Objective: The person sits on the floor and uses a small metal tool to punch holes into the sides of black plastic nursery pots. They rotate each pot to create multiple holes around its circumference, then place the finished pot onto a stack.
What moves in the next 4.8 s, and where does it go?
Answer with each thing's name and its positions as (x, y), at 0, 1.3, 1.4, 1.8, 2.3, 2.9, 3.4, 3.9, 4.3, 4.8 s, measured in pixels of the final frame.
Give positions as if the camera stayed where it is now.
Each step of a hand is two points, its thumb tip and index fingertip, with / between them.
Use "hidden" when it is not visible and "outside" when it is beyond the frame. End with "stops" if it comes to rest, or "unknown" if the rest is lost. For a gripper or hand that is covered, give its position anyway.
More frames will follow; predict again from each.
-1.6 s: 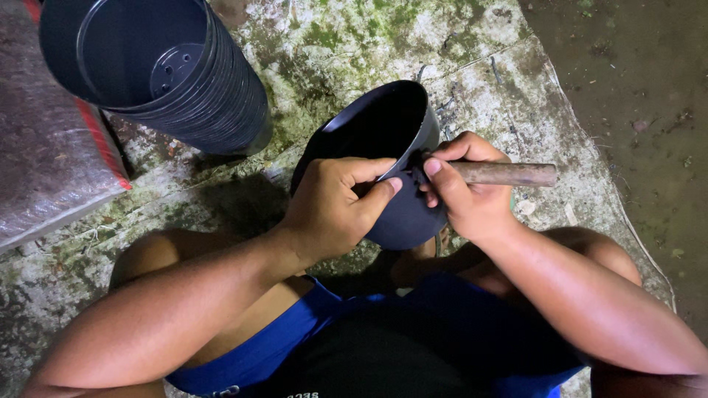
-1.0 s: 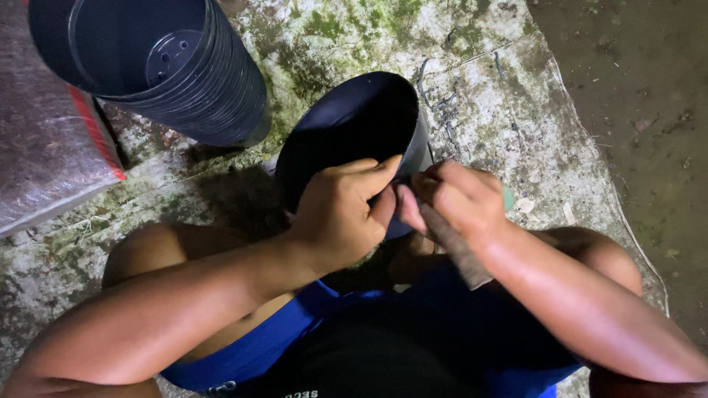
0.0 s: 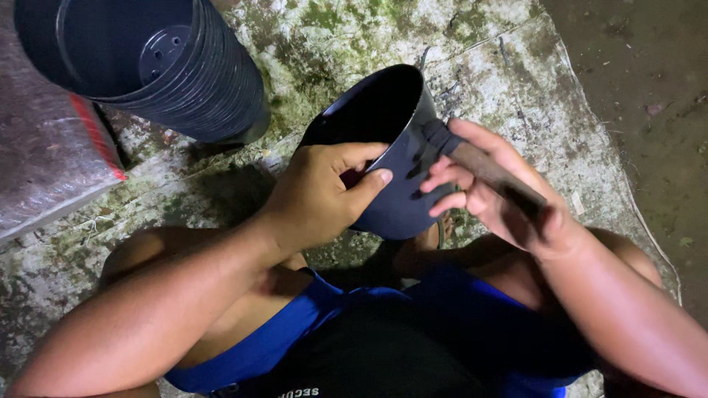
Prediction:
black plastic nursery pot: (382, 153) (361, 136) (361, 136) (361, 134) (359, 135) (354, 139) (353, 138) (347, 137) (346, 139) (347, 133)
wooden-handled metal punch tool: (485, 168) (449, 199) (448, 199) (450, 202) (451, 209) (448, 214) (449, 212) (436, 221) (433, 221) (445, 198)
left hand: (386, 176)/(388, 164) (399, 188)/(399, 171) (400, 188)/(399, 174) (400, 188)/(400, 180) (400, 199)/(397, 182) (406, 201)/(411, 175) (406, 198)/(414, 173) (397, 201)/(408, 178) (399, 204)/(409, 181) (411, 199)/(411, 169)
right hand: (541, 218)/(457, 129) (451, 217)/(434, 180) (453, 217)/(435, 180) (454, 219)/(434, 184) (452, 238)/(431, 208) (448, 244)/(433, 210) (449, 234)/(435, 216) (438, 207)/(418, 200) (432, 232)/(419, 205) (436, 204)/(429, 188)

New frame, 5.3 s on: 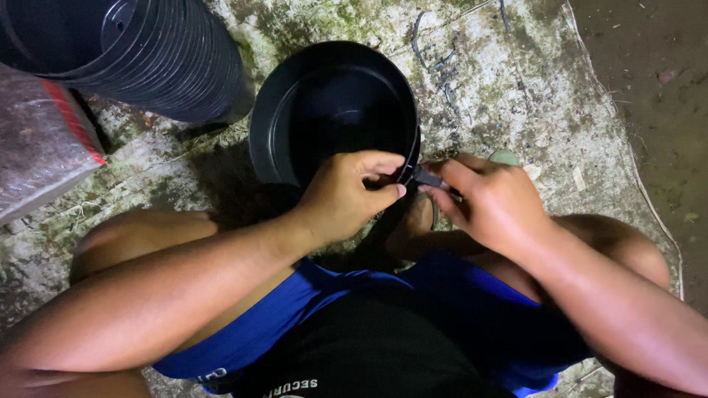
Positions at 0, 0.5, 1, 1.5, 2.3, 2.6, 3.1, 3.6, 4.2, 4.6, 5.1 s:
black plastic nursery pot: (334, 117) (331, 117) (318, 99) (315, 101) (308, 92) (349, 48) (360, 54) outside (53, 19) stops
black plastic nursery pot: hidden hidden hidden hidden hidden (346, 173) (346, 173) (346, 173) (347, 137) (346, 128) (345, 124)
wooden-handled metal punch tool: (442, 185) (430, 200) (440, 214) (450, 232) (439, 210) (487, 181) (536, 138) (528, 140) (504, 145) (496, 149) (476, 154)
left hand: (403, 191)/(403, 163) (392, 194)/(380, 197) (394, 210)/(383, 204) (402, 210)/(385, 207) (393, 200)/(383, 196) (380, 111)/(328, 128) (350, 48)/(302, 69) (165, 7)/outside (347, 213)/(346, 213) (364, 199)/(362, 192) (376, 197)/(360, 195)
right hand: (428, 193)/(437, 177) (420, 212)/(431, 192) (431, 215)/(427, 200) (441, 211)/(428, 203) (423, 206)/(419, 187) (504, 154)/(484, 140) (569, 105)/(552, 106) (554, 110)/(545, 110) (521, 111)/(511, 105) (507, 116)/(497, 106) (477, 132)/(472, 117)

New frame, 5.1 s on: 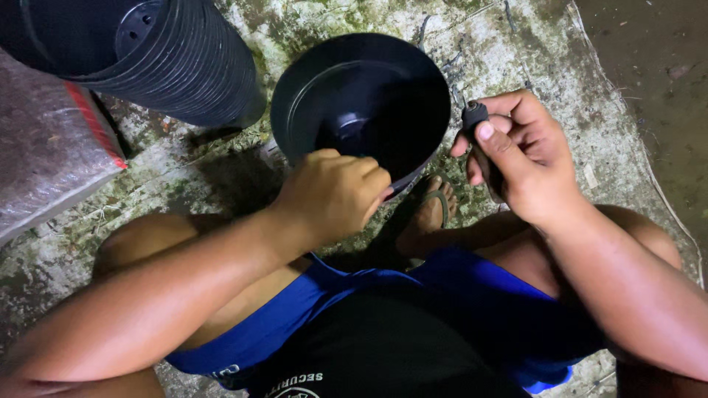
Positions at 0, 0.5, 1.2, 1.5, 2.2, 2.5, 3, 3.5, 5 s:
black plastic nursery pot: (361, 113) (350, 91) (355, 120) (349, 120) (351, 119) (351, 116) (325, 103) (328, 104) (356, 110)
wooden-handled metal punch tool: (485, 149) (495, 145) (425, 167) (421, 167) (422, 168) (425, 172) (424, 191) (434, 201) (427, 174)
left hand: (387, 193)/(371, 192) (385, 190)/(365, 196) (378, 152)/(384, 128) (380, 152)/(385, 129) (379, 152)/(384, 131) (380, 162)/(385, 134) (384, 176)/(389, 137) (377, 177)/(390, 138) (386, 171)/(392, 135)
right hand: (485, 128)/(480, 113) (499, 120)/(492, 106) (414, 173)/(407, 156) (408, 173)/(402, 158) (409, 174)/(403, 160) (405, 182)/(410, 162) (407, 170)/(401, 169) (408, 166)/(403, 173) (409, 184)/(433, 167)

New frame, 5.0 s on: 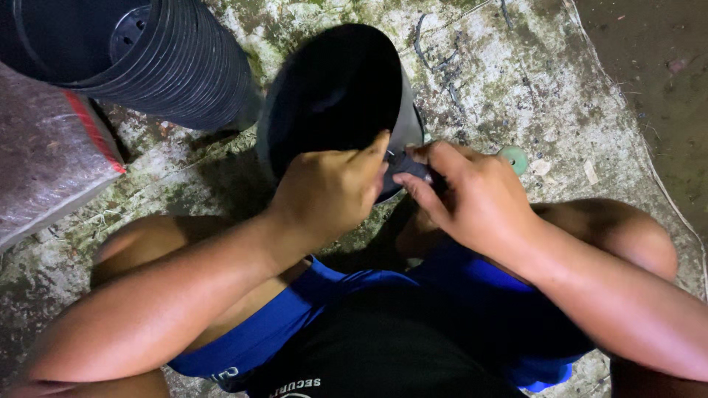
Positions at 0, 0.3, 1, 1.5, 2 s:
black plastic nursery pot: (337, 111) (314, 98) (345, 106) (359, 118) (339, 176)
wooden-handled metal punch tool: (423, 174) (437, 201) (443, 184) (481, 127) (468, 143)
left hand: (381, 171)/(386, 135) (375, 180)/(387, 142) (367, 143)/(366, 114) (335, 122)/(334, 106) (305, 114)/(303, 99)
right hand: (404, 184)/(428, 166) (410, 160)/(407, 179) (429, 151)/(422, 163) (454, 121)/(456, 101) (437, 155)/(445, 146)

